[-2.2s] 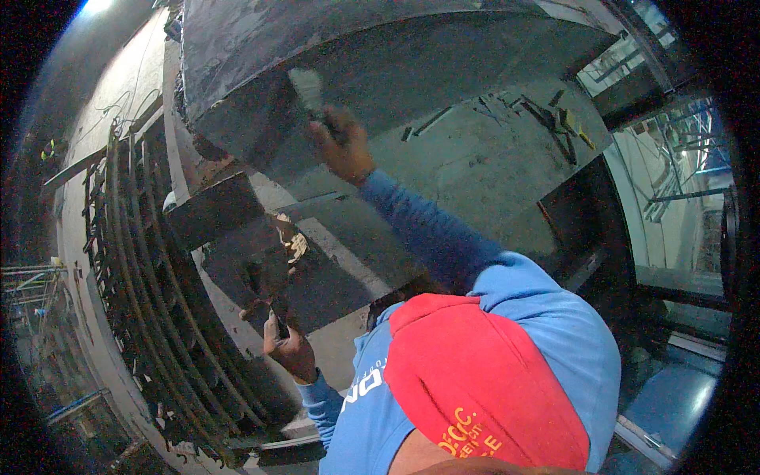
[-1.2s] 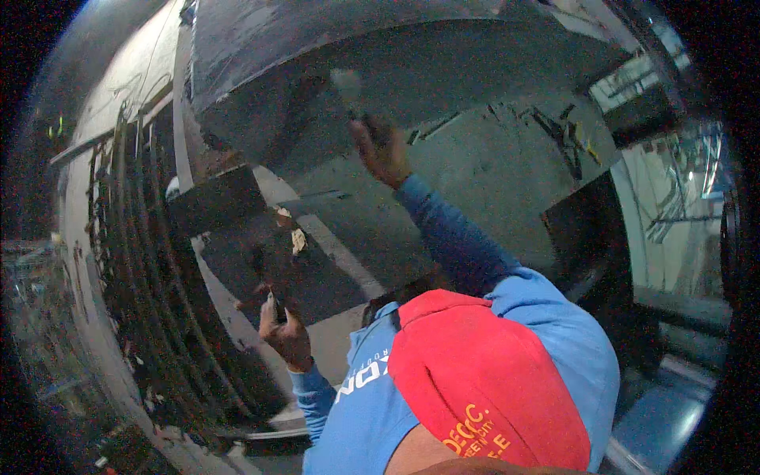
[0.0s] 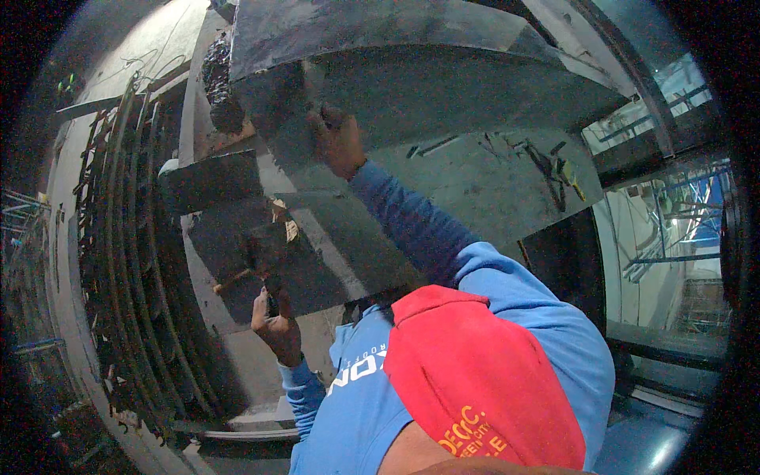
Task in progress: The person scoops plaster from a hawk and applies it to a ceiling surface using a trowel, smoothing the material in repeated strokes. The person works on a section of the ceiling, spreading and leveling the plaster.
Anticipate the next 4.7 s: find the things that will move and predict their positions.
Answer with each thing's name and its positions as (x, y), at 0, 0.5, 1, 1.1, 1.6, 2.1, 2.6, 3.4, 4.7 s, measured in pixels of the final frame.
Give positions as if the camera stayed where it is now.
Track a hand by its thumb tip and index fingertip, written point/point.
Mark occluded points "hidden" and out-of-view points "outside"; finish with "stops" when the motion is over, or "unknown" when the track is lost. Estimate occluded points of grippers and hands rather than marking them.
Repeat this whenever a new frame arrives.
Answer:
narrow putty knife with black handle: (316, 95) outside (389, 22) (404, 22) (492, 18) (465, 86) (378, 78) (321, 112) (336, 174)
wide-blade scraper with dark handle: (267, 268) (276, 269) (296, 269) (296, 262) (309, 254) (312, 253) (285, 264) (262, 279) (341, 220)
left hand: (278, 297)/(265, 295) (288, 298)/(276, 292) (311, 295)/(301, 295) (313, 292)/(303, 291) (326, 292)/(308, 285) (317, 289)/(311, 279) (290, 300)/(281, 292) (272, 311)/(265, 304) (333, 269)/(338, 253)
right hand: (318, 114)/(316, 126) (355, 14)/(348, 15) (401, 13)/(398, 15) (417, 11)/(416, 14) (496, 20)/(487, 19) (458, 100)/(447, 106) (369, 96)/(363, 110) (317, 130)/(321, 147) (367, 198)/(345, 206)

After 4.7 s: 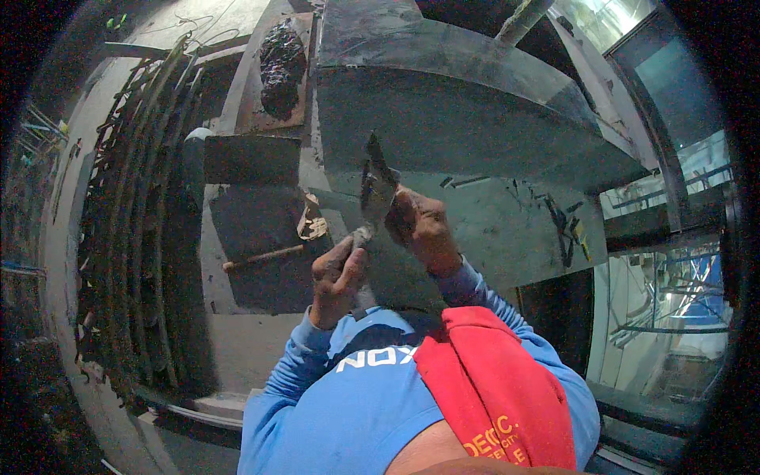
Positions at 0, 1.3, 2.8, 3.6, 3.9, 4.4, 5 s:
narrow putty knife with black handle: (382, 169) (479, 223) (512, 121) (377, 45) (388, 45) (389, 43) (388, 27)
wide-blade scraper with dark handle: (373, 211) (440, 252) (379, 238) (291, 197) (278, 191) (288, 170) (279, 175)
left hand: (356, 253)/(362, 242) (422, 256)/(428, 250) (399, 273)/(371, 266) (303, 230)/(283, 222) (287, 217)/(270, 211) (294, 195)/(281, 190) (285, 204)/(272, 196)
right hand: (405, 196)/(381, 200) (498, 210)/(472, 217) (527, 144)/(516, 136) (396, 38)/(400, 41) (399, 45)/(404, 50) (400, 50)/(404, 52) (401, 30)/(396, 28)

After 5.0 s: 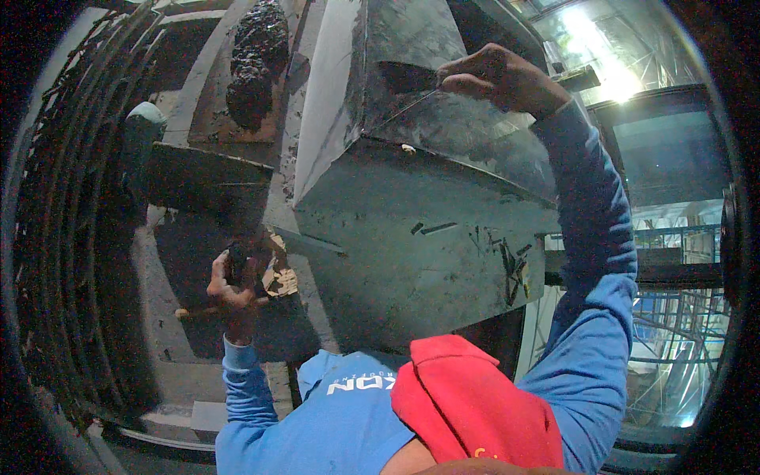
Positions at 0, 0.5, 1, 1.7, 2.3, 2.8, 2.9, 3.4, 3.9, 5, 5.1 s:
narrow putty knife with black handle: (427, 78) (423, 87) (403, 113) (452, 86) (449, 95) (470, 85) (467, 87) (460, 78) (544, 71) (472, 234) (475, 240)
wide-blade scraper with dark handle: (242, 223) (220, 230) (216, 228) (210, 234) (197, 226) (215, 218) (217, 217) (218, 215) (212, 224) (401, 282) (417, 291)
left hand: (250, 262)/(233, 249) (233, 267)/(216, 257) (230, 264)/(212, 254) (224, 267)/(209, 258) (212, 261)/(196, 252) (225, 259)/(209, 248) (227, 256)/(210, 247) (229, 254)/(210, 245) (225, 256)/(208, 249) (382, 326)/(379, 309) (396, 330)/(392, 314)
right hand: (445, 93)/(434, 82) (451, 95)/(444, 89) (439, 103)/(429, 89) (459, 94)/(456, 86) (471, 105)/(470, 97) (479, 93)/(483, 97) (481, 95)/(488, 99) (456, 86)/(459, 83) (554, 99)/(544, 97) (473, 260)/(470, 240) (475, 267)/(473, 244)

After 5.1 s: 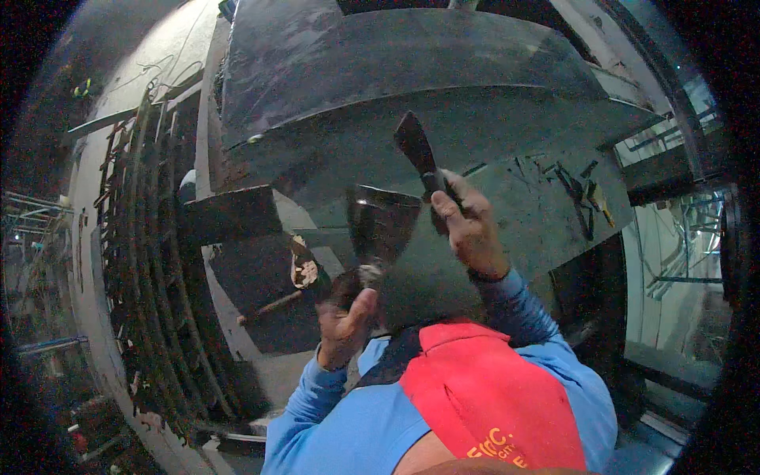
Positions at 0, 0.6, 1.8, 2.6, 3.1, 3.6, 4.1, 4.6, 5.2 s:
narrow putty knife with black handle: (425, 164) (551, 249) (536, 248) (487, 273) (534, 236) (469, 309) (476, 263) (481, 249) (538, 213)
wide-blade scraper with dark handle: (379, 241) (531, 267) (505, 296) (449, 276) (489, 311) (449, 275) (373, 274) (437, 247) (483, 232)
left hand: (358, 286)/(358, 271) (517, 288)/(517, 286) (472, 323)/(480, 317) (428, 320)/(444, 312) (450, 336)/(465, 330) (423, 323)/(435, 306) (381, 313)/(382, 308) (445, 289)/(430, 274) (508, 268)/(490, 266)
right hand: (435, 195)/(432, 170) (538, 278)/(542, 248) (513, 300)/(507, 285) (489, 300)/(487, 284) (506, 300)/(492, 285) (504, 315)/(483, 311) (475, 294)/(481, 276) (487, 278)/(488, 266) (548, 227)/(541, 226)

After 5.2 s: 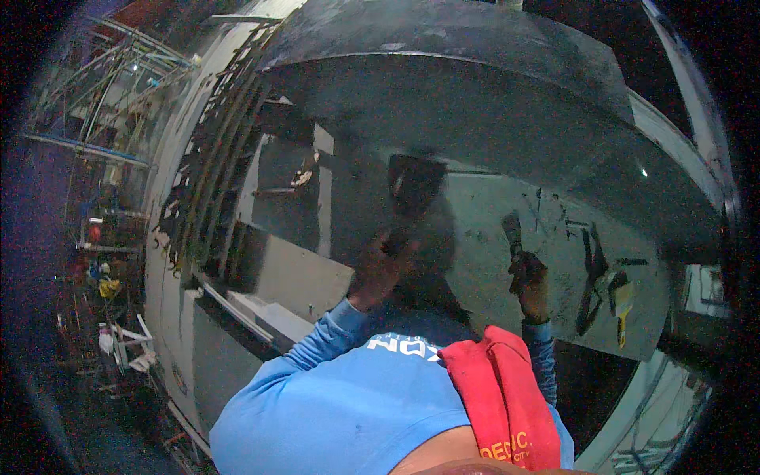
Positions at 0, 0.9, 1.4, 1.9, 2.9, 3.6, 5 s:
narrow putty knife with black handle: (515, 242) (334, 224) (258, 199) (227, 173) (370, 58) (363, 40) (356, 58)
wide-blade scraper with dark handle: (411, 199) (249, 233) (224, 217) (213, 200) (258, 140) (256, 136) (265, 145)
left hand: (414, 247)/(408, 240) (251, 257)/(258, 256) (222, 238)/(227, 240) (206, 226)/(204, 217) (239, 166)/(248, 161) (240, 153)/(248, 148) (247, 163)/(253, 157)
right hand: (516, 261)/(514, 261) (334, 245)/(343, 242) (273, 208)/(267, 195) (245, 172)/(225, 167) (358, 89)/(372, 77) (342, 67)/(367, 53) (344, 82)/(359, 64)

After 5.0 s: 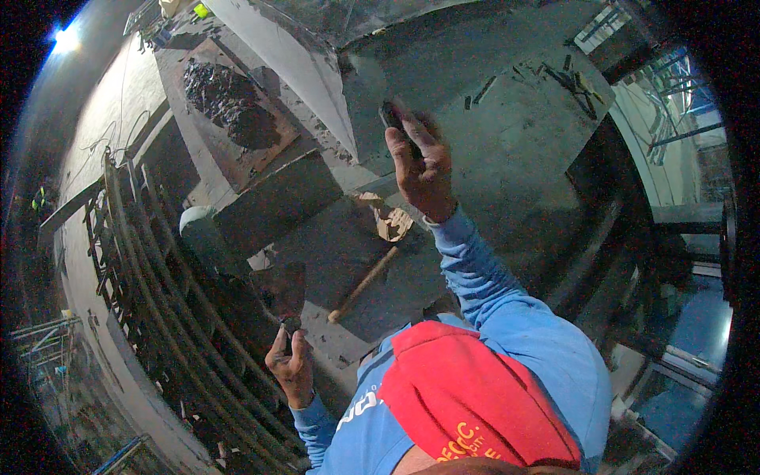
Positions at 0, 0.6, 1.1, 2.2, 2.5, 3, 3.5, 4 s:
narrow putty knife with black handle: (380, 97) (364, 102) (358, 89) outside (360, 5) (353, 9) (353, 17) (309, 0)
wide-blade scraper with dark handle: (285, 299) (284, 302) (286, 304) (308, 299) (312, 290) (303, 299) (303, 301) (299, 303)
left hand: (298, 332)/(284, 323) (296, 333)/(290, 326) (298, 334)/(288, 325) (317, 326)/(312, 316) (322, 324)/(314, 314) (312, 331)/(311, 322) stops
right hand: (388, 131)/(388, 102) (365, 135)/(371, 103) (363, 131)/(364, 102) outside outside outside (352, 2)/outside outside

